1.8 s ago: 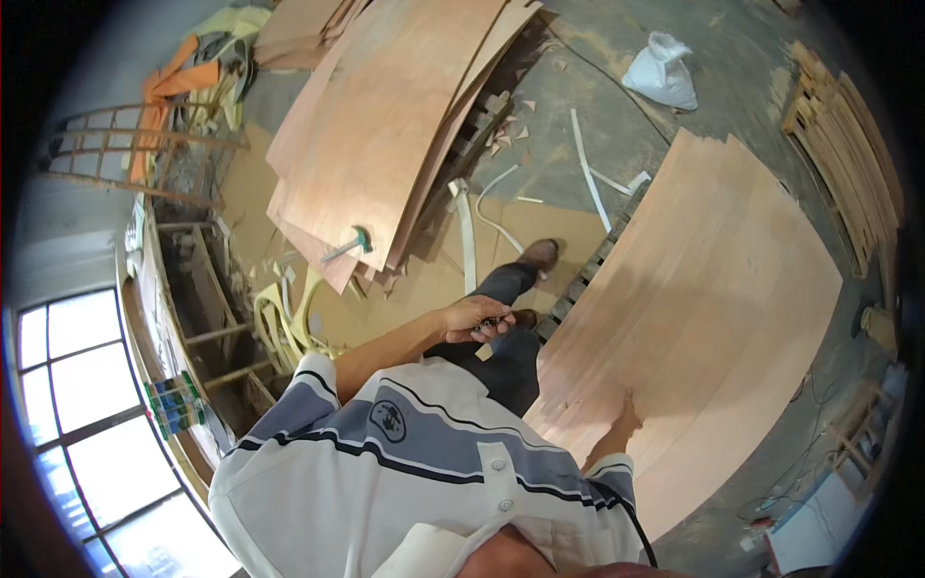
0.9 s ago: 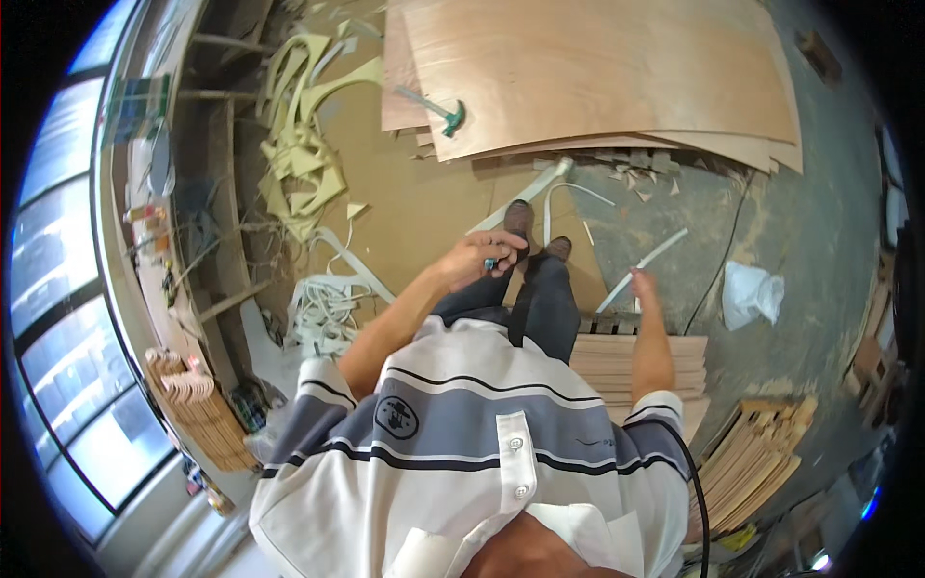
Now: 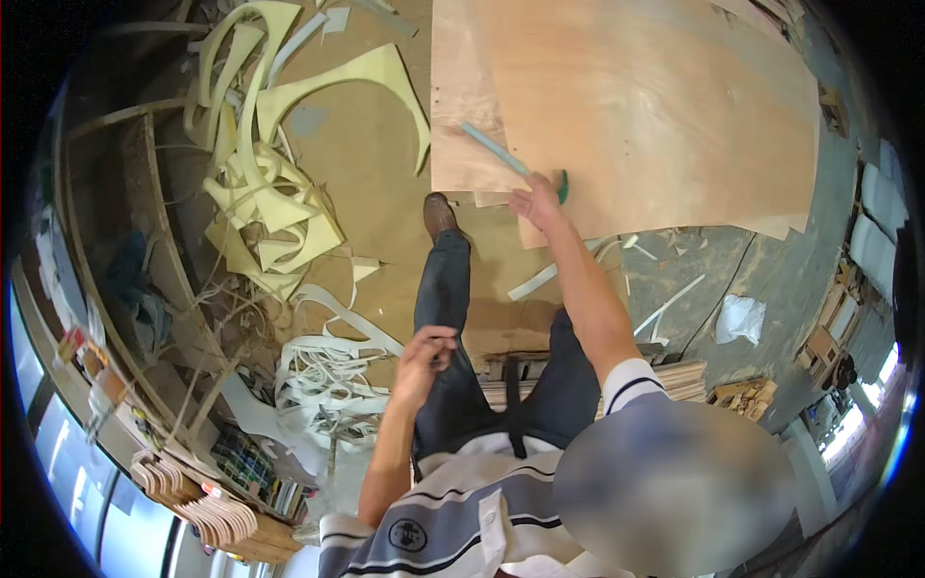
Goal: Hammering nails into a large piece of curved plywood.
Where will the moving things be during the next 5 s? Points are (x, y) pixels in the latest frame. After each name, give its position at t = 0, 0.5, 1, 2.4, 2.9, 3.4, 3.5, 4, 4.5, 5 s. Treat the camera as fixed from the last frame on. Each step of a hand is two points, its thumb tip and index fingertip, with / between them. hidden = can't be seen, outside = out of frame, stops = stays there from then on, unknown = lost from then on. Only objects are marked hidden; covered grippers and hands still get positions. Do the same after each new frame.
green-headed claw hammer: (520, 166) (526, 187) (595, 223) (601, 222) (594, 225) (594, 228) (593, 229) (616, 199) (616, 198) (621, 194)
handful of small metal fasteners: (437, 347) (374, 296) (430, 238) (606, 125) (608, 125) (610, 126) (612, 125) hidden hidden hidden
left hand: (441, 339)/(452, 335) (380, 284)/(390, 285) (432, 213)/(438, 204) (613, 136)/(613, 137) stops
right hand: (525, 171)/(529, 172) (518, 171)/(528, 178) (581, 233)/(578, 232) (588, 241)/(589, 248) (579, 246)/(582, 249) (574, 246)/(578, 251) (574, 245)/(575, 251) (594, 208)/(589, 216) (591, 203)/(587, 208) (598, 199)/(592, 205)

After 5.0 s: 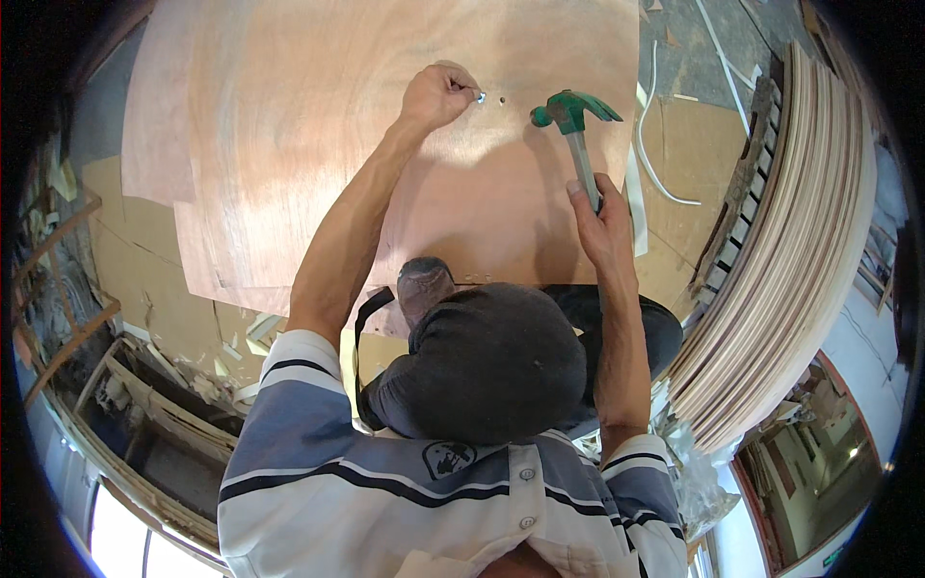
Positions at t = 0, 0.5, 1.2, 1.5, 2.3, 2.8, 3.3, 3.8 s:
green-headed claw hammer: (577, 146) (546, 121) (519, 121) (565, 60) (555, 155) (553, 161) (520, 121) (533, 124)
silver tee nut: (481, 97) (482, 97) (468, 99) (461, 100) (471, 95) (484, 98) stops
left hand: (475, 95)/(474, 94) (478, 91)/(472, 93) (355, 116)/(358, 115) (354, 121)/(355, 118) (470, 99)/(477, 89) (478, 100)/(467, 101) stops
right hand: (575, 186)/(580, 190) (550, 161)/(555, 163) (529, 158)/(541, 163) (564, 122)/(572, 125) (557, 191)/(564, 197) (552, 198)/(560, 199) (524, 151)/(533, 162) (535, 154)/(541, 167)

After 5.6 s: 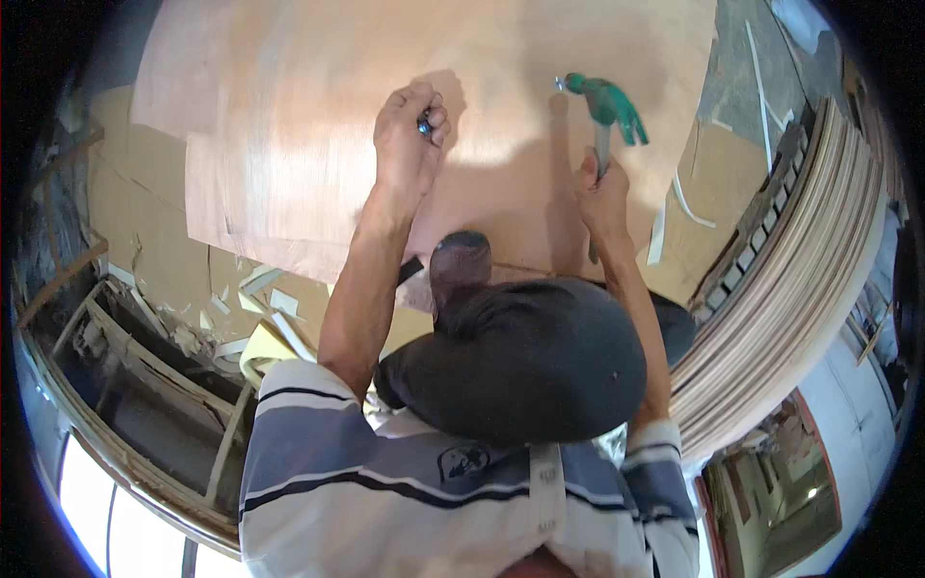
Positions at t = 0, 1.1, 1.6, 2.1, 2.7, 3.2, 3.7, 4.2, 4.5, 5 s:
green-headed claw hammer: (603, 133) (608, 198) (607, 198) (633, 185) (661, 96) (623, 115) (627, 127) (633, 202) (619, 190) (631, 182)
handful of small metal fasteners: (425, 126) (545, 87) hidden hidden hidden (451, 136) (461, 139) (501, 124) hidden hidden
left hand: (423, 86)/(436, 86) (563, 90)/(568, 91) (565, 90)/(560, 87) (570, 84)/(562, 83) (403, 92)/(433, 96) (450, 117)/(454, 99) (450, 118)/(461, 106) (499, 103)/(512, 118) (445, 113)/(442, 126) (455, 114)/(443, 121)
right hand: (589, 153)/(587, 163) (605, 226)/(593, 244) (603, 223)/(598, 247) (627, 213)/(620, 236) (658, 135)/(652, 146) (619, 151)/(616, 165) (631, 165)/(639, 153) (622, 223)/(620, 232) (616, 223)/(623, 237) (633, 211)/(640, 225)

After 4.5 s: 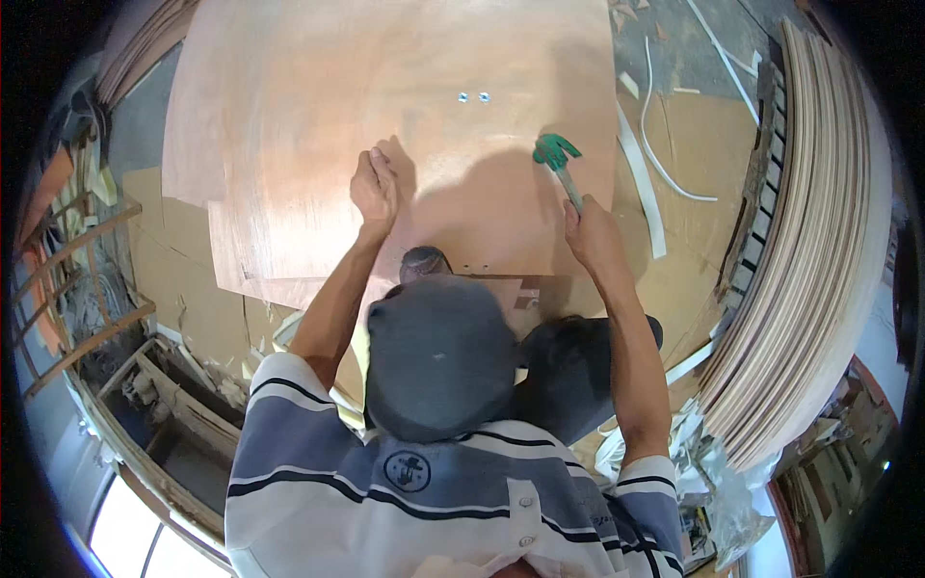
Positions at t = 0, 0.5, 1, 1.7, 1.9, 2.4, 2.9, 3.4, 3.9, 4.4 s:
green-headed claw hammer: (564, 173) (575, 162) (566, 170) (542, 272) (544, 272) (549, 251) (549, 246) (550, 249) (550, 245) (565, 311)
handful of small metal fasteners: hidden hidden hidden hidden (366, 149) (394, 179) (423, 210) (454, 243) hidden hidden
silver tee nut: hidden hidden hidden hidden hidden hidden (445, 230) (468, 264) stops
left hand: (382, 147)/(388, 159) (399, 147)/(394, 155) (394, 153)/(389, 155) (374, 142)/(373, 135) (365, 140)/(367, 139) (448, 217)/(449, 212) (449, 220)/(450, 221) (468, 248)/(470, 248) (473, 243)/(466, 241) (362, 192)/(364, 180)
right hand: (568, 206)/(584, 220) (581, 189)/(599, 203) (570, 200)/(586, 216) (535, 298)/(541, 301) (530, 292)/(535, 297) (536, 279)/(540, 281) (536, 274)/(540, 280) (535, 274)/(537, 280) (535, 271)/(537, 277) (544, 339)/(545, 329)

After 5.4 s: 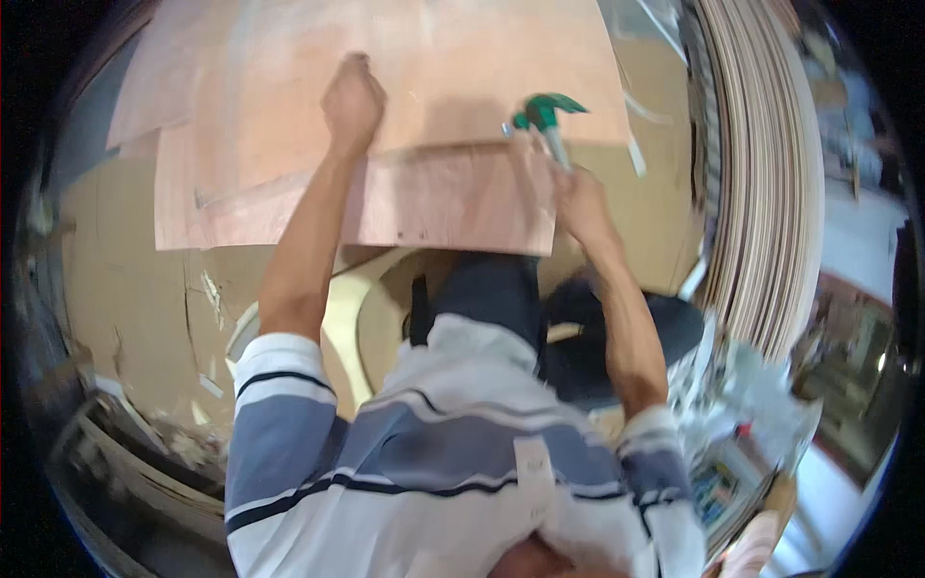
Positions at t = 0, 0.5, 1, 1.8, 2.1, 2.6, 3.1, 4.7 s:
green-headed claw hammer: (554, 137) (544, 161) (639, 151) (558, 226) (547, 227) (546, 228) (550, 231) (728, 120)
silver tee nut: hidden hidden hidden (506, 112) (529, 132) stops
left hand: (375, 71)/(372, 63) (370, 62)/(368, 55) (374, 66)/(370, 61) (494, 109)/(499, 101) (511, 131)/(515, 127) (520, 131)/(520, 130) (517, 124)/(517, 120) (413, 86)/(394, 56)
right hand: (563, 167)/(568, 181) (542, 167)/(547, 170) (623, 164)/(632, 168) (554, 255)/(551, 267) (543, 258)/(544, 268) (542, 259)/(543, 270) (545, 259)/(546, 272) (709, 144)/(701, 150)

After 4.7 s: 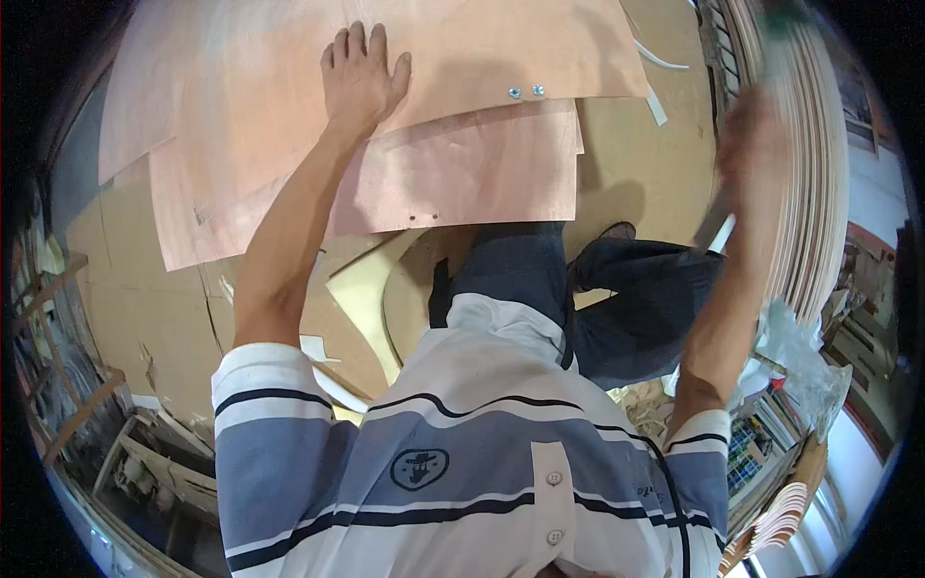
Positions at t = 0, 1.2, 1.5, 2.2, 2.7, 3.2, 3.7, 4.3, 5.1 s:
green-headed claw hammer: (766, 79) (703, 90) (573, 120) (625, 84) (596, 99) (720, 165) (728, 189) (689, 203) hidden
left hand: (407, 52)/(381, 23) (416, 55)/(388, 26) (411, 47)/(381, 18) (418, 50)/(390, 25) (416, 43)/(387, 18) (409, 51)/(383, 24) (541, 24)/outside (511, 38)/(469, 10) (646, 12)/(630, 44)
right hand: (748, 105)/(737, 110) (671, 106)/(669, 124) (597, 133)/(592, 151) (634, 112)/(627, 140) (599, 126)/(601, 146) (715, 179)/(706, 209) (725, 200)/(719, 218) (690, 198)/(688, 214) (844, 230)/(842, 243)

